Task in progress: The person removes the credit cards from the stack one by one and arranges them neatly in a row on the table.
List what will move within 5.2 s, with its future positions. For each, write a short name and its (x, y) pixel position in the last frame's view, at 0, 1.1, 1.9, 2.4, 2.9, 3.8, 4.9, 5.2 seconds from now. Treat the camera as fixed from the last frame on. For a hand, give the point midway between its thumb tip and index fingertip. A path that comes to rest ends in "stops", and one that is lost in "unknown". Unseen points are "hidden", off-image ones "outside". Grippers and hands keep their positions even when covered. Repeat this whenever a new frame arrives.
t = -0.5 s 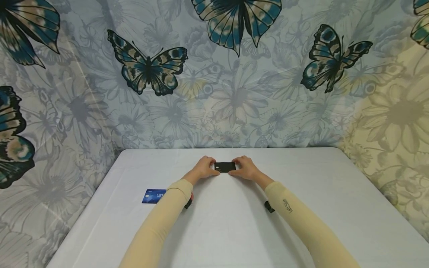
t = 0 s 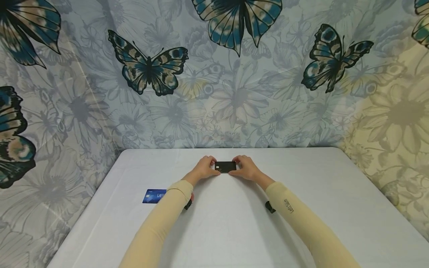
plain black credit card: (226, 167) (226, 166) (222, 176) (217, 185) (213, 192) (207, 196) stops
left hand: (224, 168) (223, 167) (221, 175) (215, 185) (211, 194) (205, 198) stops
right hand: (237, 167) (236, 166) (235, 176) (230, 186) (226, 193) (220, 197) stops

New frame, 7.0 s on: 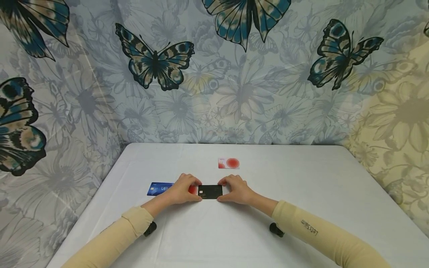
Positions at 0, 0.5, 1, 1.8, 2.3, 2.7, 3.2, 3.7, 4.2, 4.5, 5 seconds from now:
left hand: (207, 193) (209, 193) (215, 193) (228, 196) (233, 199) (232, 195) (232, 183) (231, 172) (229, 164) stops
right hand: (224, 193) (226, 193) (231, 194) (240, 197) (245, 197) (246, 194) (246, 183) (246, 174) (245, 167) stops

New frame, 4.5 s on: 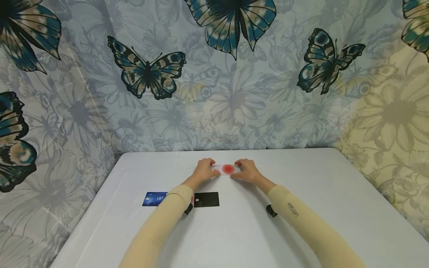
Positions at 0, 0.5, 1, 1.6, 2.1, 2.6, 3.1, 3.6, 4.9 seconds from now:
white card with red circles: (225, 170) (225, 169) (224, 169) (225, 168) (224, 168) (225, 167) (224, 170) (225, 176) (231, 193)
left hand: (223, 169) (222, 170) (222, 170) (222, 169) (223, 168) (223, 168) (222, 170) (222, 176) (229, 196)
right hand: (239, 170) (238, 170) (237, 170) (237, 169) (237, 168) (237, 168) (237, 170) (238, 177) (246, 195)

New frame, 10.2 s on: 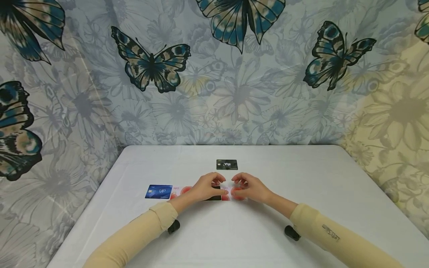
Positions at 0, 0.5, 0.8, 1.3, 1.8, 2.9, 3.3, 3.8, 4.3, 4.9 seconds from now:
left hand: (232, 187) (231, 180) (230, 174) (226, 167) (226, 164) stops
right hand: (238, 187) (239, 180) (240, 173) (242, 166) (241, 165) stops

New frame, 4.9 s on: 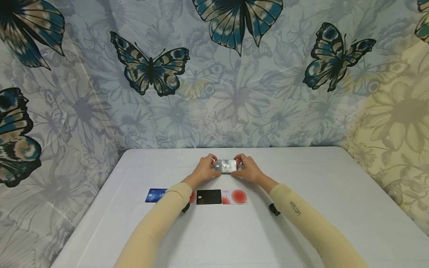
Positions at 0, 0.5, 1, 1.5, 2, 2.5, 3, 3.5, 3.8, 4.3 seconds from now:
black VIP card: (226, 166) (225, 166) (225, 169) (226, 175) (228, 185) (230, 190) (232, 194) (238, 195) (246, 196) (257, 195)
left hand: (225, 167) (224, 167) (224, 170) (224, 176) (226, 187) (227, 192) (229, 197) (235, 198) (243, 198) (254, 197)
right hand: (239, 167) (238, 168) (239, 170) (240, 176) (243, 186) (244, 191) (246, 195) (253, 196) (260, 197) (271, 196)

